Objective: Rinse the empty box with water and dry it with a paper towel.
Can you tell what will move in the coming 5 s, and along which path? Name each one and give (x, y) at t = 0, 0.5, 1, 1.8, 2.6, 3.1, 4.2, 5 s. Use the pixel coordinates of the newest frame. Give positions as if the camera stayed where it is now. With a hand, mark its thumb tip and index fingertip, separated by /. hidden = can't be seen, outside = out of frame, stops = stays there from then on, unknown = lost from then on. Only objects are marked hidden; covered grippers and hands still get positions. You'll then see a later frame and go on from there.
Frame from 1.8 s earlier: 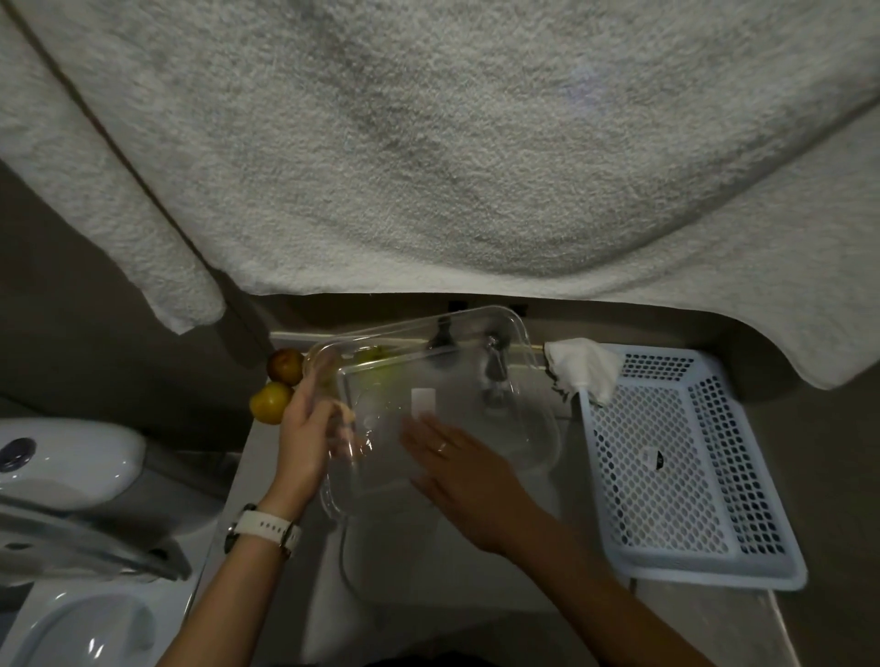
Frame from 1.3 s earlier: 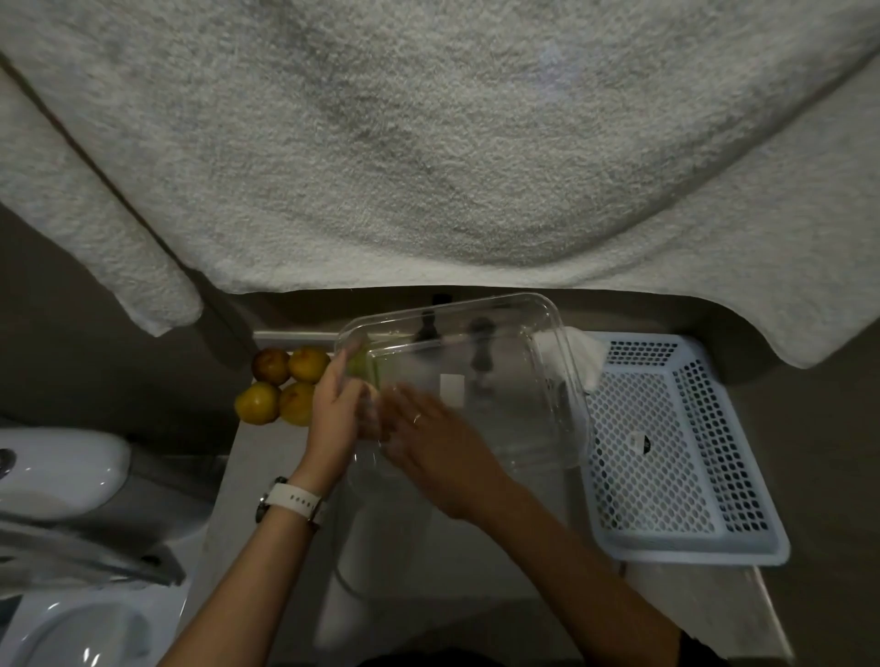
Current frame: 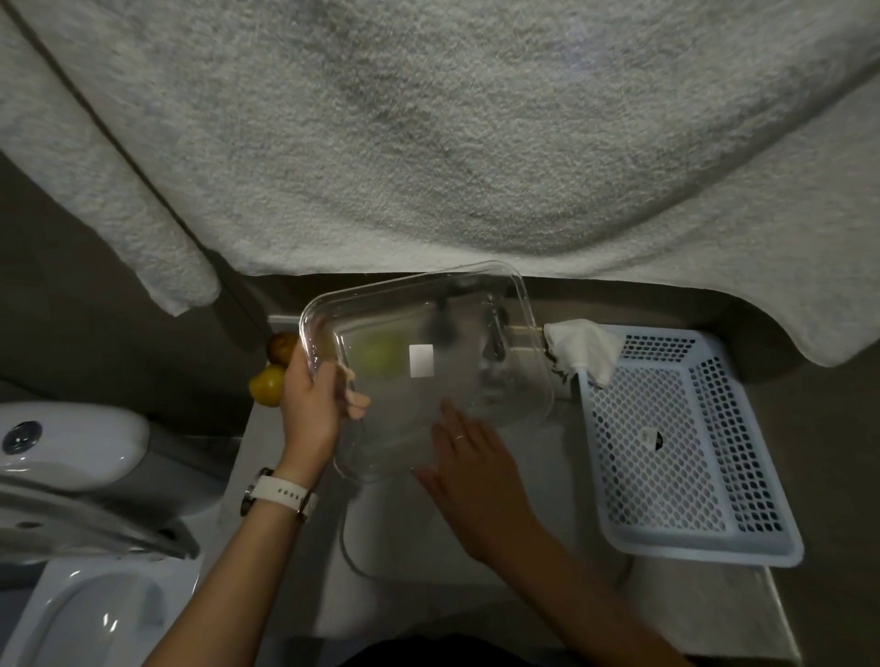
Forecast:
clear plastic box: (426, 369) (427, 358) (434, 358) (385, 390) (391, 401) (366, 385) (387, 401) (384, 375)
left hand: (330, 361)/(344, 345) (330, 359)/(341, 337) (337, 364)/(357, 345) (296, 344)/(318, 315) (280, 371)/(313, 365) (363, 433)/(352, 408) (329, 423)/(346, 401) (336, 428)/(337, 416)
right hand: (414, 465)/(436, 419) (424, 477)/(395, 448) (393, 484)/(378, 459) (506, 428)/(485, 417) (489, 468)/(486, 481) (420, 480)/(412, 482) (469, 449)/(454, 443) (500, 464)/(486, 457)

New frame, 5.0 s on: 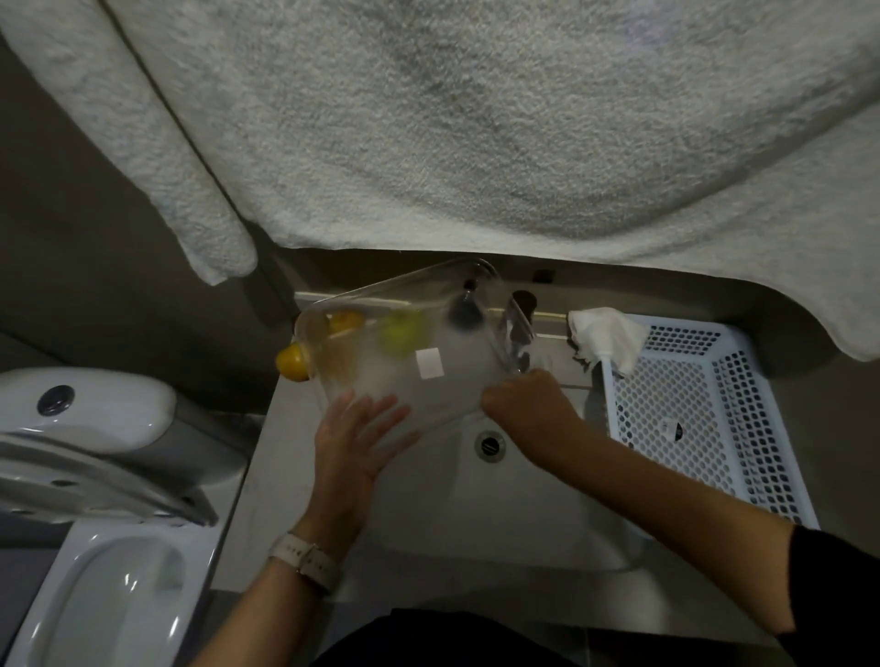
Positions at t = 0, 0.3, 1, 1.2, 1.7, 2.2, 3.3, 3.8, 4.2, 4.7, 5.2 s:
clear plastic box: (417, 351) (386, 356) (387, 363) (386, 360) (401, 393) (444, 409) (460, 444) (452, 451) (473, 470) (480, 465) (480, 467)
left hand: (371, 400)/(368, 389) (405, 416)/(382, 400) (345, 398)/(380, 407) (343, 392)/(370, 402) (337, 384)/(352, 384) (382, 394)/(397, 403) (392, 408)/(402, 431) (390, 441)/(400, 448) (423, 471)/(429, 477) (442, 475)/(449, 482) (466, 500)/(470, 501)
right hand: (527, 443)/(515, 435) (431, 457)/(435, 454) (495, 407)/(480, 394) (469, 448)/(460, 458) (518, 387)/(474, 379) (476, 406)/(465, 389) (420, 427)/(425, 375) (450, 540)/(435, 527) (512, 397)/(519, 413) (520, 330)/(543, 342) (533, 390)/(525, 401)

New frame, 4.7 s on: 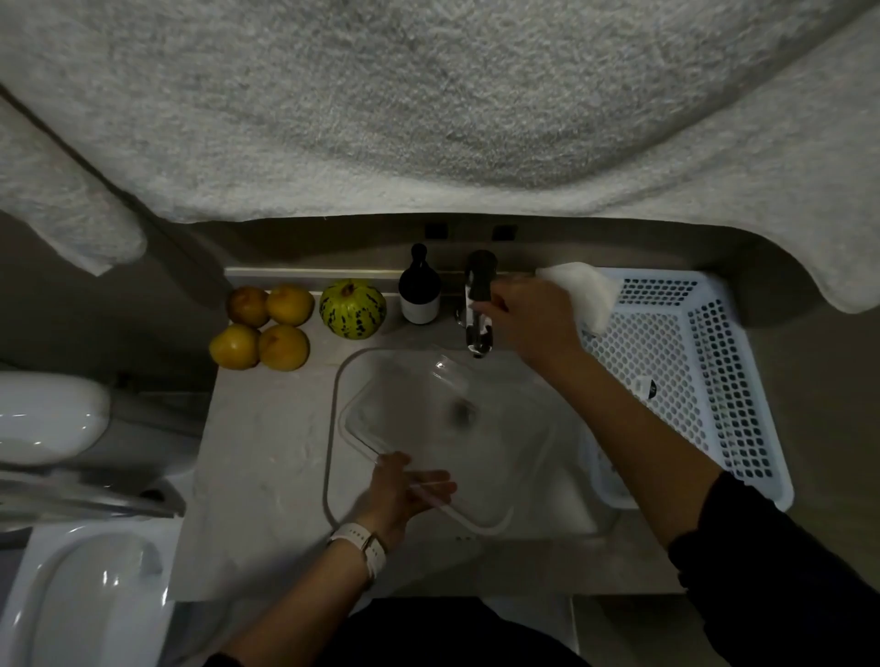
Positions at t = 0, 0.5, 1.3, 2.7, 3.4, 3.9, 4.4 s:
clear plastic box: (447, 443) (447, 445) (461, 431) (460, 411) (464, 430) (464, 412) (473, 407)
left hand: (406, 459)/(416, 463) (433, 482)/(439, 480) (457, 470)/(455, 458) (394, 423)/(380, 428) (382, 449)/(377, 442) (412, 431)/(402, 421) (422, 425)/(421, 434)
right hand: (477, 300)/(503, 312) (499, 361)/(490, 373) (513, 408)/(511, 380) (516, 425)/(511, 411) (525, 434)/(519, 434) (543, 414)/(544, 382) (530, 419)/(540, 366)

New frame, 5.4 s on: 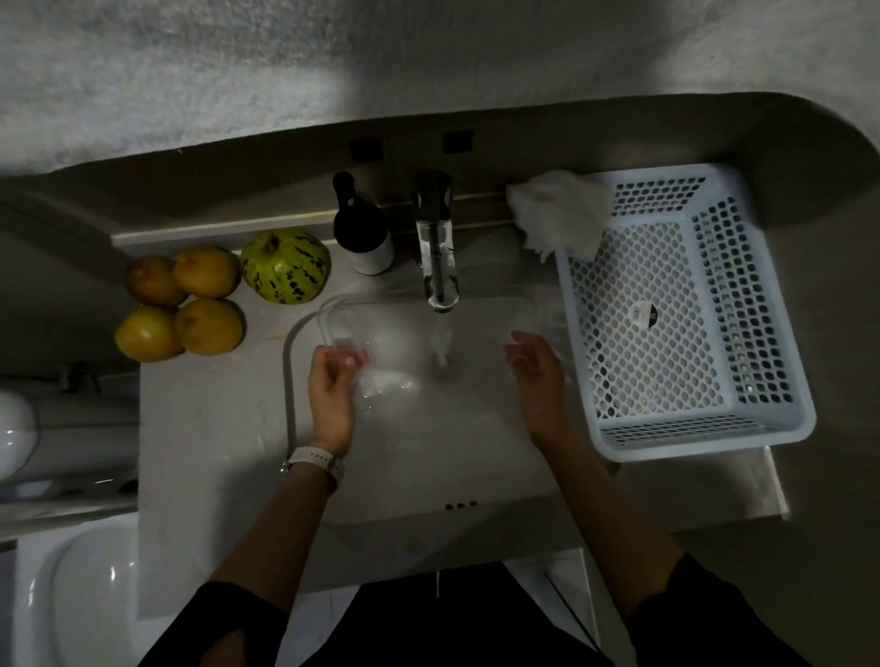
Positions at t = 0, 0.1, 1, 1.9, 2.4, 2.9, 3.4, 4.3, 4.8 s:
clear plastic box: (433, 351) (430, 347) (407, 371) (442, 419) (454, 422) (462, 397) (479, 401) (470, 408) (411, 425)
left hand: (355, 361)/(354, 360) (347, 354)/(348, 349) (311, 374)/(319, 365) (363, 424)/(364, 410) (367, 387)/(374, 383) (419, 383)/(405, 356) (451, 377)/(450, 330) (435, 368)/(437, 365) (432, 344)/(406, 365)
right hand: (518, 356)/(512, 339) (506, 352)/(506, 335) (473, 383)/(477, 396) (411, 360)/(414, 354) (503, 396)/(500, 394) (516, 390)/(529, 360) (518, 408)/(540, 355) (509, 416)/(538, 383) (490, 367)/(494, 361)

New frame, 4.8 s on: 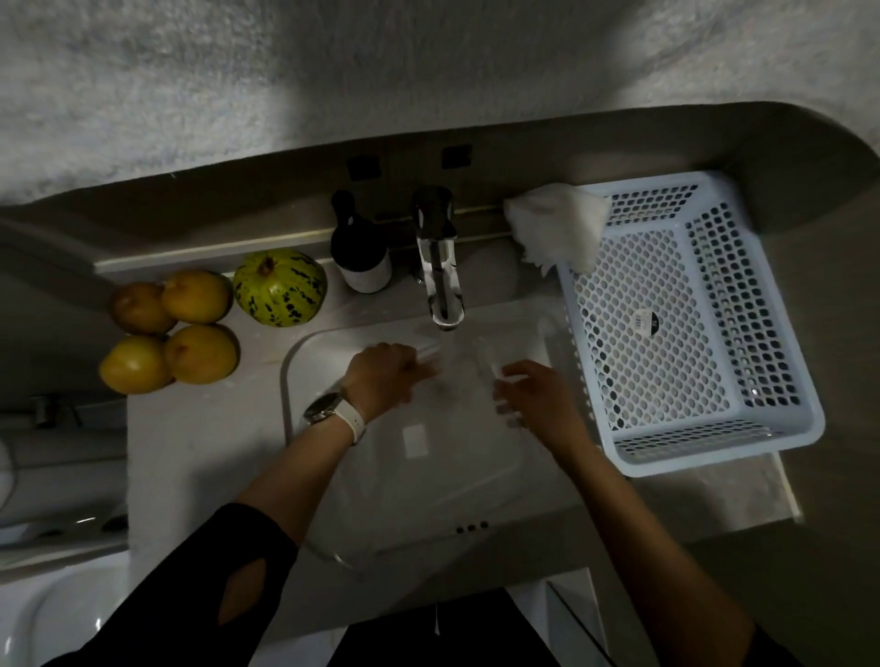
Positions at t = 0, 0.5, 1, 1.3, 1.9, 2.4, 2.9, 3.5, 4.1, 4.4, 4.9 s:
clear plastic box: (417, 447) (448, 420) (440, 414) (437, 413) (432, 410) (414, 409) (416, 417) (440, 429) (420, 419) (413, 410) (425, 384)
left hand: (434, 361)/(408, 384) (377, 371)/(377, 364) (363, 396)/(375, 400) (350, 398)/(368, 402) (348, 404)/(368, 404) (332, 402)/(347, 405) (337, 415)/(349, 409) (361, 415)/(372, 432) (334, 414)/(347, 413) (328, 413)/(346, 410) (351, 412)/(358, 404)
right hand: (496, 383)/(499, 376) (518, 375)/(505, 377) (517, 392)/(518, 368) (477, 412)/(469, 363) (370, 453)/(350, 410) (460, 444)/(463, 447) (489, 404)/(499, 358) (411, 372)/(429, 361) (459, 358)/(467, 351) (490, 394)/(479, 376) (501, 388)/(492, 361)

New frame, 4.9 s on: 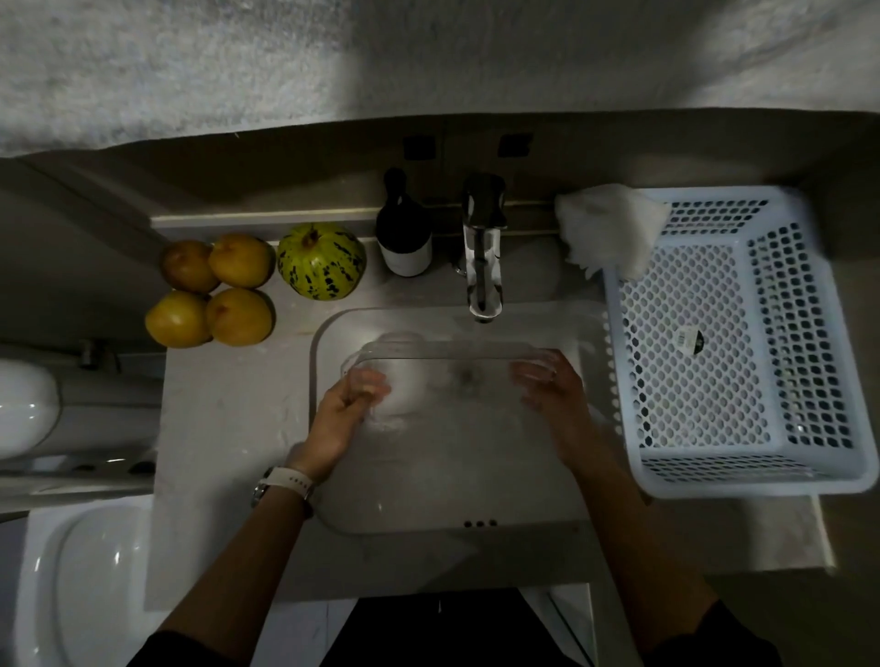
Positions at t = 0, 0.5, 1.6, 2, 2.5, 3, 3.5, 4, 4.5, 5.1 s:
clear plastic box: (451, 374) (461, 368) (452, 394) (462, 389) (456, 393) (460, 401) (459, 391) (467, 406) (467, 400) (448, 384)
left hand: (375, 392)/(383, 386) (364, 406)/(374, 386) (369, 387)/(387, 397) (382, 368)/(395, 374) (401, 374)/(357, 354) (380, 386)/(386, 388) (340, 359)/(393, 365) (372, 406)/(388, 379) (396, 417)/(390, 388) (353, 393)/(365, 377)
right hand: (528, 389)/(522, 360) (553, 381)/(536, 344) (544, 373)/(528, 383) (559, 348)/(550, 385) (505, 352)/(527, 366) (544, 341)/(545, 357) (573, 357)/(537, 370) (558, 396)/(554, 356) (556, 419)/(568, 361) (510, 406)/(517, 388)

